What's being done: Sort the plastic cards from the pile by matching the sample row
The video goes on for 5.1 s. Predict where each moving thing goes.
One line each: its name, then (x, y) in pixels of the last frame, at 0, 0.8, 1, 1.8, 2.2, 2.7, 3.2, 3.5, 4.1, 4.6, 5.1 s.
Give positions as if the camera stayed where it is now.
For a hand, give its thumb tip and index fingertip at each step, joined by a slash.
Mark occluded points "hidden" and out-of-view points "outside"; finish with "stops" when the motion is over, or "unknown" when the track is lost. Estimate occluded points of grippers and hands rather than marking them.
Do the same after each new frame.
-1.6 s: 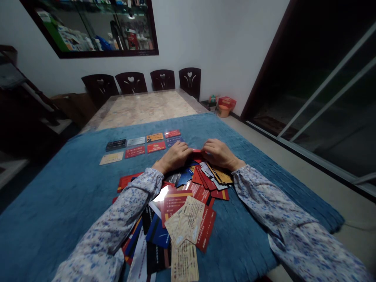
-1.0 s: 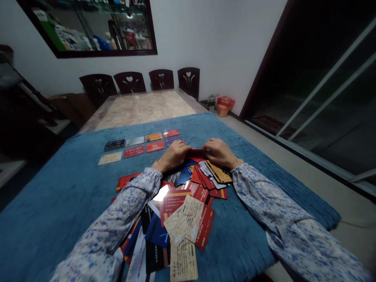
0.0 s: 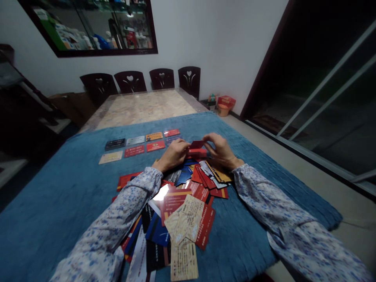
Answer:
red plastic card: (197, 144) (194, 146) (194, 146) (192, 148) (191, 147) (192, 145) (192, 144) (192, 143) (190, 143) (182, 144) (168, 144)
left hand: (187, 150)/(192, 148) (190, 148)/(193, 148) (187, 147)/(190, 148) (182, 149)/(188, 143) (180, 151)/(186, 143) (180, 150)/(186, 141) (181, 151)/(186, 140) (181, 148)/(186, 140) (180, 148)/(184, 138) (172, 151)/(176, 141) (161, 152)/(164, 141)
right hand: (203, 143)/(200, 142) (195, 147)/(189, 145) (199, 146)/(193, 144) (201, 146)/(196, 144) (201, 149)/(195, 143) (200, 150)/(195, 140) (200, 149)/(196, 139) (198, 149)/(196, 138) (197, 148)/(195, 137) (188, 151)/(186, 138) (178, 150)/(173, 140)

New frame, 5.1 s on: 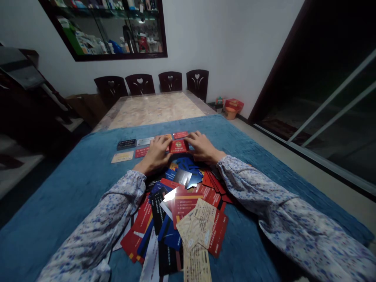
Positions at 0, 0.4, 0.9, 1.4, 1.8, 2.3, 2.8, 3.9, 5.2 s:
red plastic card: (179, 146) (169, 145) (162, 147) (163, 146) (163, 146) (163, 146) (164, 147) (170, 147) (170, 147)
left hand: (171, 153)/(174, 143) (163, 153)/(166, 144) (158, 154)/(160, 146) (159, 154)/(159, 149) (159, 154)/(160, 149) (159, 154)/(160, 150) (159, 154)/(161, 152) (170, 149)/(175, 145) (224, 164)/(228, 161)
right hand: (188, 151)/(183, 141) (180, 150)/(175, 141) (175, 150)/(171, 146) (174, 151)/(172, 146) (174, 150)/(172, 146) (175, 150)/(172, 147) (175, 150)/(173, 147) (200, 144)/(195, 138) (241, 163)/(237, 158)

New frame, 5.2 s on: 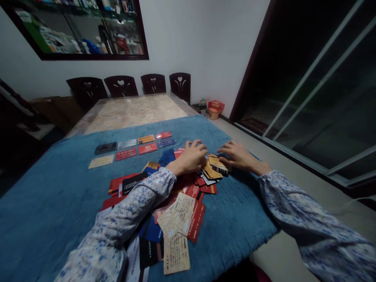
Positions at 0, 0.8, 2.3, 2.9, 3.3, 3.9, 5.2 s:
yellow plastic card: (216, 162) (214, 160) (214, 160) (214, 157) (214, 153) (211, 147) (197, 144)
left hand: (203, 160)/(207, 157) (212, 166)/(211, 164) (207, 164)/(204, 166) (204, 156)/(204, 162) (201, 155)/(205, 157) (199, 152)/(204, 151) (188, 145)/(192, 146)
right hand: (218, 158)/(215, 154) (216, 164)/(214, 162) (213, 164)/(208, 161) (218, 159)/(211, 159) (220, 154)/(215, 154) (215, 147)/(211, 146) (201, 144)/(197, 143)

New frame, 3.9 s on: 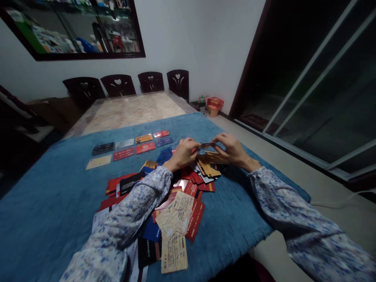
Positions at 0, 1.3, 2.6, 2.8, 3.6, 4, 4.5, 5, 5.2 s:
yellow plastic card: (207, 145) (195, 143) (195, 141) (195, 141) (197, 138) (197, 137) (196, 140) (194, 142) (192, 143)
left hand: (197, 150)/(202, 149) (186, 144)/(190, 145) (186, 143)/(190, 138) (186, 143)/(190, 138) (187, 141)/(191, 134) (186, 144)/(190, 132) (186, 145)/(190, 136) (184, 148)/(187, 142) (182, 150)/(184, 143)
right hand: (213, 145)/(209, 144) (199, 142)/(195, 141) (204, 142)/(199, 137) (204, 142)/(199, 137) (202, 143)/(200, 133) (202, 144)/(200, 133) (202, 145)/(199, 133) (200, 148)/(198, 139) (198, 149)/(196, 141)

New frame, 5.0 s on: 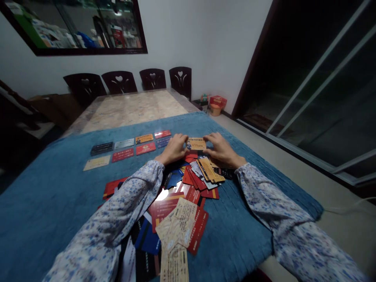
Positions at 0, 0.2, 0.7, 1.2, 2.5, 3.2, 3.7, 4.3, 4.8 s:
yellow plastic card: (196, 143) (193, 145) (180, 146) (161, 146) (138, 140) stops
left hand: (186, 150)/(189, 143) (183, 151)/(186, 145) (173, 153)/(175, 147) (160, 154)/(161, 148) (140, 149)/(141, 142) (140, 147)/(140, 143) stops
right hand: (203, 150)/(201, 141) (201, 151)/(199, 142) (191, 151)/(189, 144) (177, 152)/(176, 144) (155, 146)/(153, 140) stops

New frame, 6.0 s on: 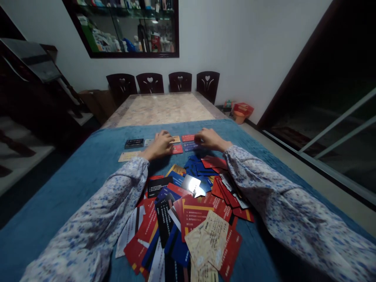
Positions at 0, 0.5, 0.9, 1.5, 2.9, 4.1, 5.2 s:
red plastic card: (210, 162) (210, 162) (210, 162) (211, 162) (211, 160) (210, 156) (214, 149)
left hand: (173, 147)/(175, 145) (189, 156)/(194, 153) (202, 163)/(207, 160) (207, 167)/(207, 166) (205, 162)/(203, 162) (198, 156)/(202, 154) (197, 155)/(201, 152)
right hand: (200, 142)/(197, 144) (209, 152)/(207, 154) (213, 158)/(211, 157) (213, 162)/(212, 161) (215, 166)/(212, 163) (217, 159)/(212, 159) (215, 145)/(212, 144)

